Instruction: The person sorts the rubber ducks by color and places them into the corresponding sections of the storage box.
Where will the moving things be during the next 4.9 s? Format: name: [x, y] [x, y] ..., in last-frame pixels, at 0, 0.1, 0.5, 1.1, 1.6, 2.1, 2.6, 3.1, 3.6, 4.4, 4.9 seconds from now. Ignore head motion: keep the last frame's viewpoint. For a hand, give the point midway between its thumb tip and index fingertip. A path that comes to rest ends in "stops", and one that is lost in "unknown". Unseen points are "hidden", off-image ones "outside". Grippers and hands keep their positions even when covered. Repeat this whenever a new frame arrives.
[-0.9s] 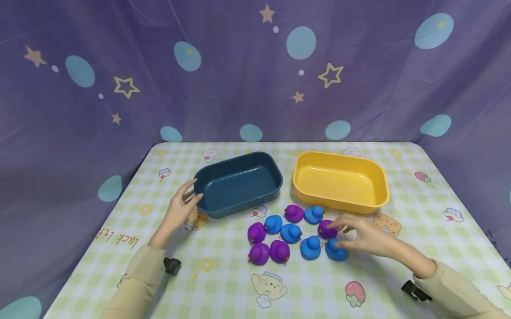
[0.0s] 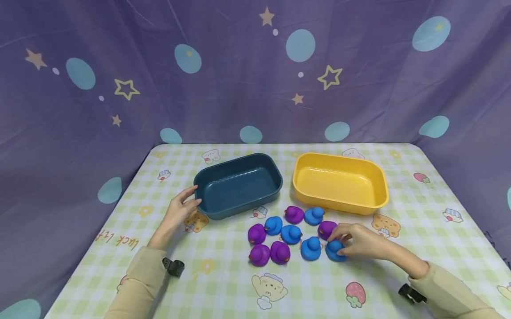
blue rubber duck: [336, 251] [336, 251] [336, 250] [329, 236] [318, 223] [303, 208] [286, 193] [274, 183] [266, 179] [261, 177] [259, 178]
right hand: [326, 249] [327, 249] [327, 247] [320, 232] [310, 221] [293, 205] [278, 190] [265, 179] [257, 174] [252, 174] [250, 174]

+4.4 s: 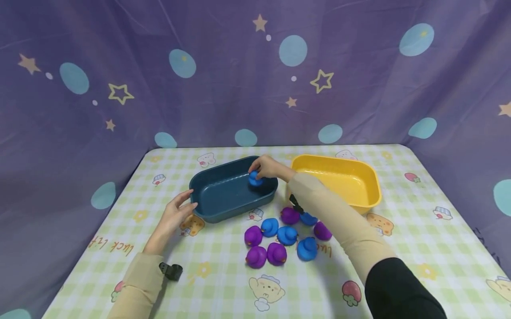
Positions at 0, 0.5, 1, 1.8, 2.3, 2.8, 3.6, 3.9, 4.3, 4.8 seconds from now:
right hand: [247, 176] [246, 177] [246, 178] [245, 180] [253, 188] [265, 201] [285, 221] [292, 227] [298, 239] [300, 244]

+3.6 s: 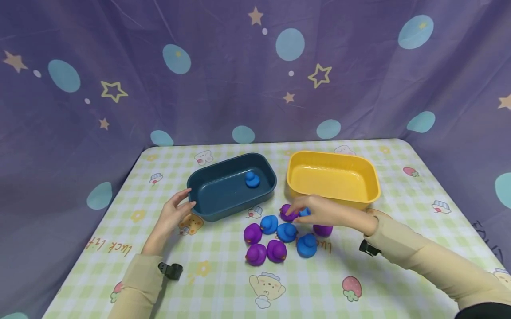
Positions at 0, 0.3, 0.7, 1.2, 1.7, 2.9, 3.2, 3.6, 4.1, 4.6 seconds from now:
blue rubber duck: [307, 245] [307, 245] [307, 245] [307, 245] [307, 246] [306, 241] [307, 238] [302, 233] [294, 227] [286, 217]
right hand: [284, 219] [291, 226] [297, 237] [300, 242] [301, 244] [300, 239] [300, 237] [297, 231] [289, 224] [280, 215]

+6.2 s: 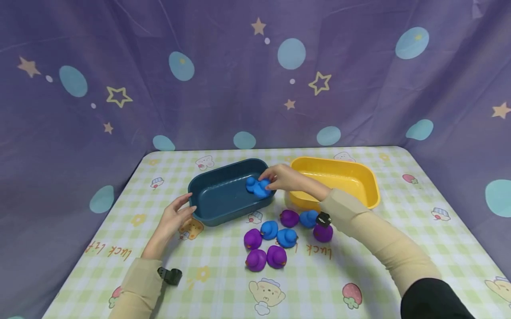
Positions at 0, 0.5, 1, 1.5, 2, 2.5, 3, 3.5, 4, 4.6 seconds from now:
right hand: [256, 185] [253, 185] [252, 187] [252, 190] [250, 193] [251, 193] [249, 194] [249, 189] [251, 188] [260, 190]

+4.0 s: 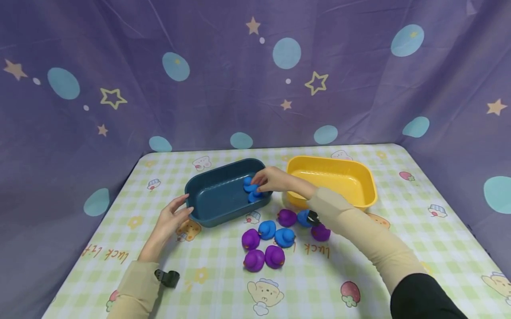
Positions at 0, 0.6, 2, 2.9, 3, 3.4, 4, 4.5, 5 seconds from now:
right hand: [248, 188] [257, 191] [288, 209] [299, 215] stops

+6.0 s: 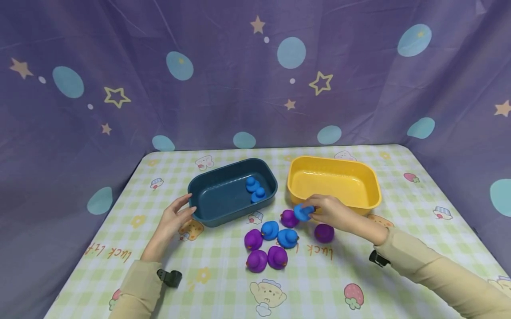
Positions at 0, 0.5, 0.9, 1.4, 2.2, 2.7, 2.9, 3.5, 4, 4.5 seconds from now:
blue rubber duck: [303, 212] [296, 207] [286, 201] [274, 193] [257, 185] [248, 184] [246, 184] [240, 186] [236, 190] [236, 190]
right hand: [299, 212] [292, 208] [283, 201] [270, 192] [250, 182] [243, 181] [240, 182] [234, 183] [230, 187] [229, 188]

